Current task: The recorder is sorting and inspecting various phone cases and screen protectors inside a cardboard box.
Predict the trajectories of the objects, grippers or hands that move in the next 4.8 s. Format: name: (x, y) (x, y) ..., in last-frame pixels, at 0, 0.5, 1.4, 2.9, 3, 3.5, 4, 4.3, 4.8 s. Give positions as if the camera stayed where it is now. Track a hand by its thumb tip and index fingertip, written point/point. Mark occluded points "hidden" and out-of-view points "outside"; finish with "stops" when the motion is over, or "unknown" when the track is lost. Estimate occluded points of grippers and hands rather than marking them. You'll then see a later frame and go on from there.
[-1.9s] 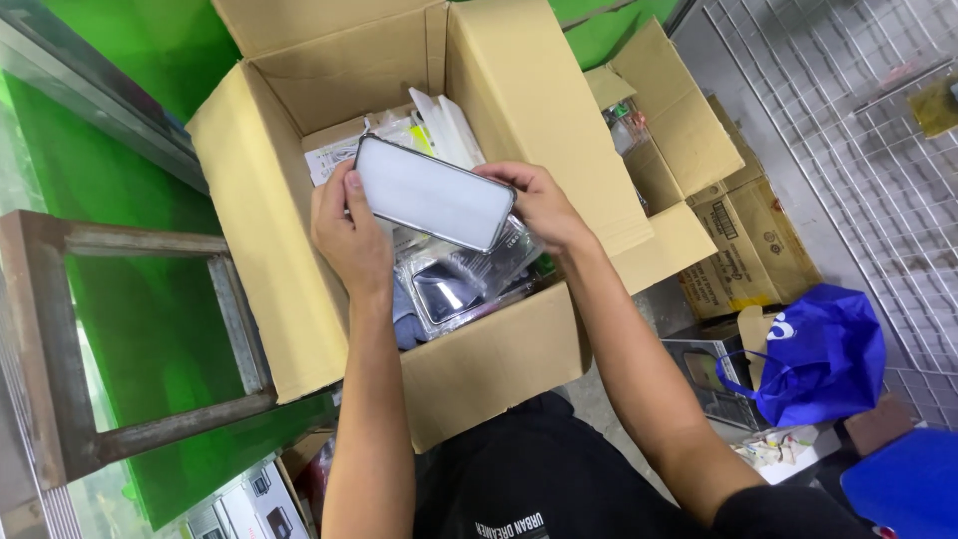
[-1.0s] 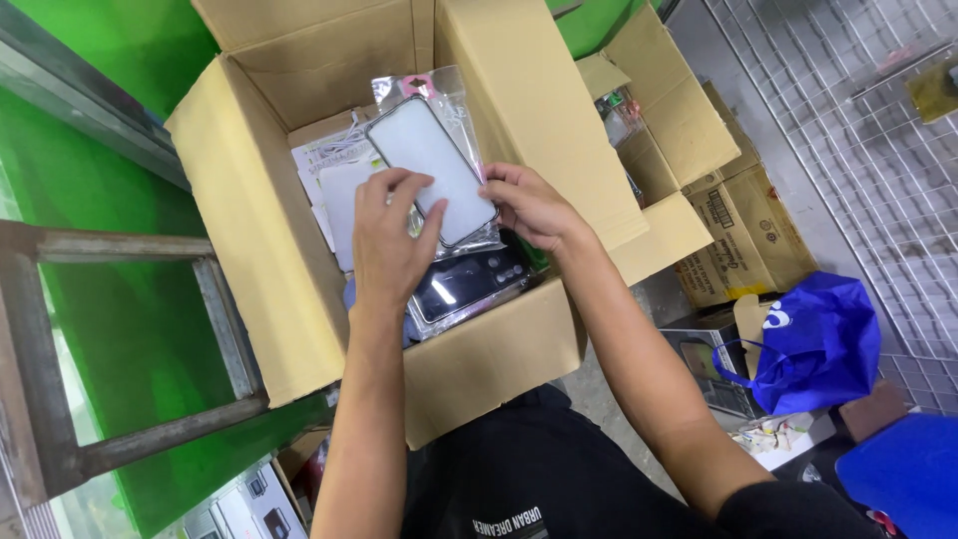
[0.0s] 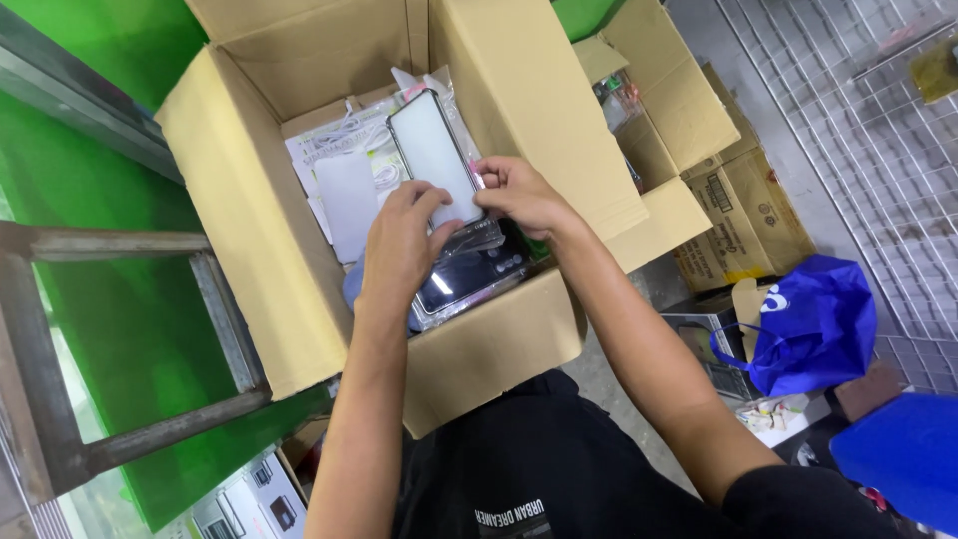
clear phone case with black rim: (434, 162) (442, 139) (436, 120) (521, 55) (520, 58) (520, 61) (509, 69) (469, 97) (401, 133)
clear plastic sleeve with pink label: (449, 154) (458, 129) (461, 101) (555, 48) (553, 49) (556, 54) (541, 62) (502, 71) (465, 83)
white foam insert: (434, 162) (443, 138) (437, 110) (477, 64) (466, 66) (461, 91) hidden hidden hidden
left hand: (457, 225)/(447, 202) (466, 205)/(454, 169) (449, 176)/(437, 153) (498, 129)/(477, 103) (485, 120)/(471, 105) (497, 148)/(486, 122) (439, 111)/(436, 103) (452, 138)/(447, 140) (392, 163)/(386, 171)
right hand: (476, 198)/(465, 179) (482, 185)/(471, 158) (476, 165)/(468, 133) (579, 102)/(571, 82) (578, 102)/(570, 84) (574, 106)/(570, 89) (565, 110)/(561, 89) (531, 129)/(522, 104) (514, 129)/(506, 105)

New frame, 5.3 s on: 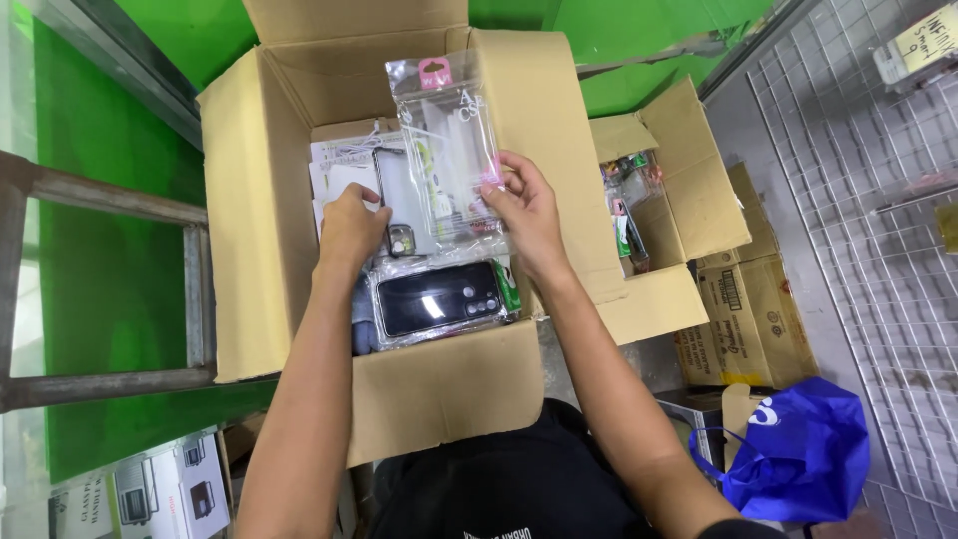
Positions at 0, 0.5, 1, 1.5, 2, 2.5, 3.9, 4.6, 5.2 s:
clear plastic sleeve with pink label: (449, 153) (436, 131) (418, 133) (427, 165) (431, 169) (421, 164) (428, 188) (424, 187) (456, 179)
left hand: (386, 212)/(373, 202) (406, 216)/(414, 217) (385, 219)/(381, 201) (390, 230)/(387, 215) (377, 209)/(371, 207) (379, 209)/(358, 185) (421, 237)/(423, 231) (414, 224)/(414, 220) (395, 243)/(378, 238)
right hand: (487, 188)/(494, 154) (474, 174)/(481, 142) (455, 210)/(459, 179) (462, 207)/(464, 182) (461, 213)/(453, 200) (452, 218)/(452, 193) (439, 241)/(444, 227) (439, 246)/(441, 227) (479, 210)/(485, 168)

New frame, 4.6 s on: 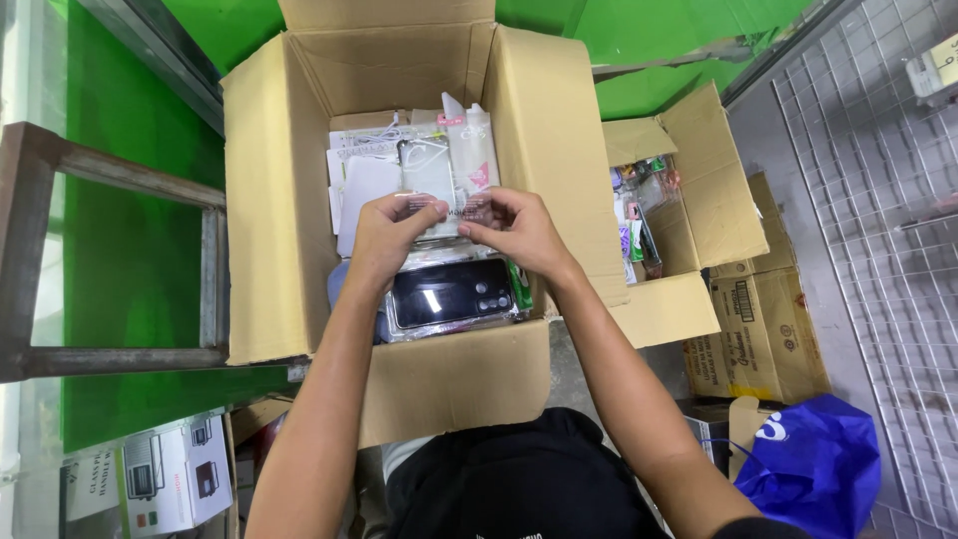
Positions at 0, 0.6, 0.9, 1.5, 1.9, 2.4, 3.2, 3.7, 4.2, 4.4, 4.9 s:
clear phone case with black rim: (428, 183) (432, 188) (430, 183) (409, 136) (435, 146) (441, 153) (427, 159) (410, 162) (433, 190) (452, 162) (445, 176)
clear plastic sleeve with pink label: (452, 172) (485, 165) (484, 162) (460, 160) (462, 165) (446, 155) (412, 146) (399, 148) (430, 178) (450, 151) (445, 166)
left hand: (440, 208)/(440, 205) (417, 229)/(400, 224) (424, 224)/(404, 218) (402, 198)/(405, 189) (418, 195)/(412, 192) (427, 201)/(414, 206) (382, 173)/(393, 167) (394, 174)/(383, 152) (405, 179)/(411, 167) (371, 182)/(390, 172) (403, 244)/(388, 219)
right hand: (463, 231)/(466, 214) (506, 198)/(515, 156) (504, 198)/(512, 158) (476, 206)/(478, 187) (480, 206)/(479, 186) (473, 211)/(474, 179) (491, 201)/(484, 180) (476, 212)/(473, 188) (471, 227)/(467, 195) (480, 214)/(479, 185) (442, 231)/(458, 206)

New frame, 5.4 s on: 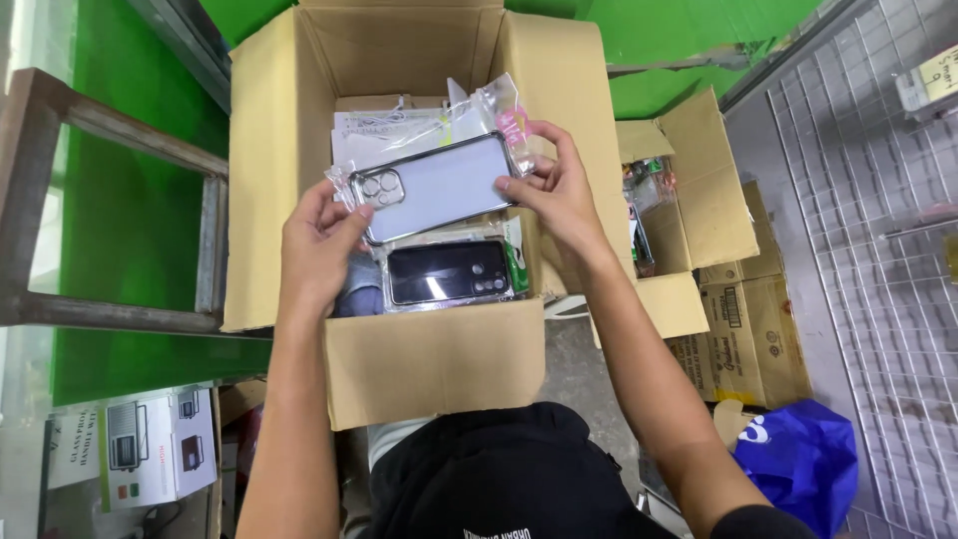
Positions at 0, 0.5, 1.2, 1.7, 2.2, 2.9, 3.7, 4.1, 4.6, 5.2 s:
clear phone case with black rim: (434, 187) (436, 249) (448, 262) (456, 268) (457, 266) (453, 280) (451, 263) stops
clear plastic sleeve with pink label: (442, 177) (444, 249) (451, 264) (459, 270) (461, 268) (455, 281) (455, 263) stops
purple phone case: (618, 234) (618, 234) (618, 234) (618, 234) (618, 234) (618, 234) (618, 234) (618, 234) (618, 234) (624, 257)
clear plastic sleeve with green header: hidden hidden hidden hidden hidden hidden (624, 236) (624, 236) (624, 236) (635, 255)
left hand: (368, 210)/(352, 180) (373, 241)/(361, 231) (382, 252)/(375, 235) (383, 248)/(382, 234) (391, 250)/(379, 228) (427, 290)/(423, 240) (518, 230)/(524, 194) (686, 239)/(684, 220) (609, 237)/(600, 231) (612, 257)/(605, 240)
right hand: (502, 182)/(525, 128) (498, 257)/(513, 243) (464, 231)/(451, 230) (463, 243)/(453, 239) (466, 241)/(445, 226) (467, 272)/(454, 231) (561, 206)/(563, 192) (686, 240)/(688, 233) (707, 241)/(709, 236) (767, 218)/(776, 198)

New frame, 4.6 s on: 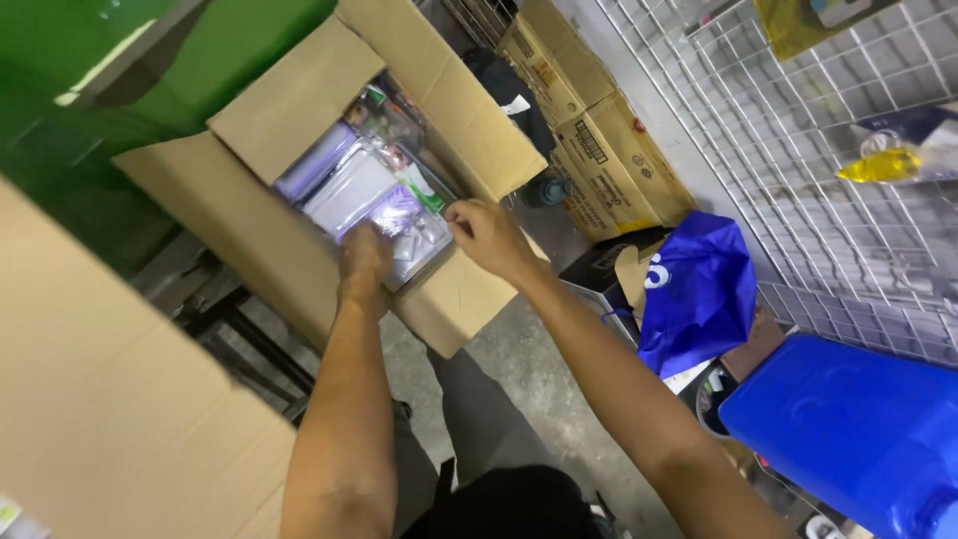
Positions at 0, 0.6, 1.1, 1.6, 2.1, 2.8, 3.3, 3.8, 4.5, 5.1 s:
purple phone case: (392, 217) (421, 232) (406, 211) (403, 214) (321, 283) outside outside outside outside outside
clear plastic sleeve with green header: (404, 207) (431, 222) (401, 196) (392, 193) (308, 254) outside outside outside outside outside
left hand: (382, 234)/(370, 229) (408, 241)/(392, 222) (397, 222)/(384, 208) (388, 240)/(372, 231) (303, 322)/(294, 291) outside outside outside outside outside
right hand: (450, 225)/(449, 215) (507, 136)/(499, 106) (490, 170)/(476, 140) (470, 192)/(469, 154) (380, 260)/(372, 234) outside/(95, 504) outside outside outside outside

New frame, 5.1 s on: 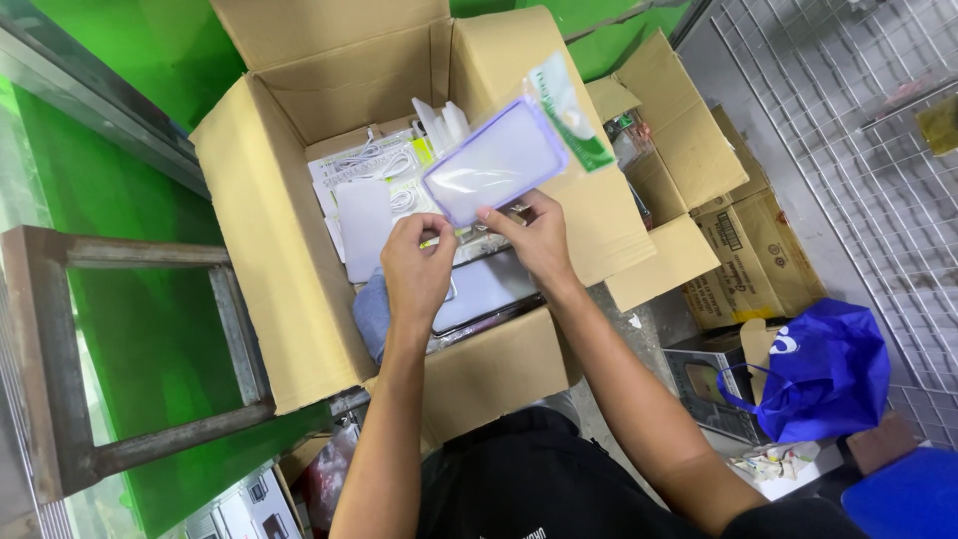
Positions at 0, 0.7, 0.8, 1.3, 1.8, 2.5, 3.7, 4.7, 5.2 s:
purple phone case: (494, 163) (511, 154) (513, 153) (497, 157) (480, 170) (495, 164) (479, 170) (439, 183) (429, 187)
clear plastic sleeve with green header: (512, 153) (525, 152) (527, 151) (518, 150) (502, 158) (516, 156) (497, 157) (528, 125) (532, 126)
left hand: (450, 228)/(446, 224) (415, 223)/(419, 221) (418, 224)/(420, 223) (418, 236)/(423, 216) (424, 218)/(419, 215) (426, 221)/(428, 213) (429, 228)/(420, 226) (377, 221)/(378, 218) (363, 225)/(364, 222)
right hand: (482, 212)/(488, 199) (501, 198)/(504, 190) (505, 196)/(505, 189) (483, 209)/(488, 197) (472, 222)/(476, 210) (481, 214)/(487, 204) (485, 218)/(484, 205) (522, 183)/(521, 166) (522, 184)/(519, 173)

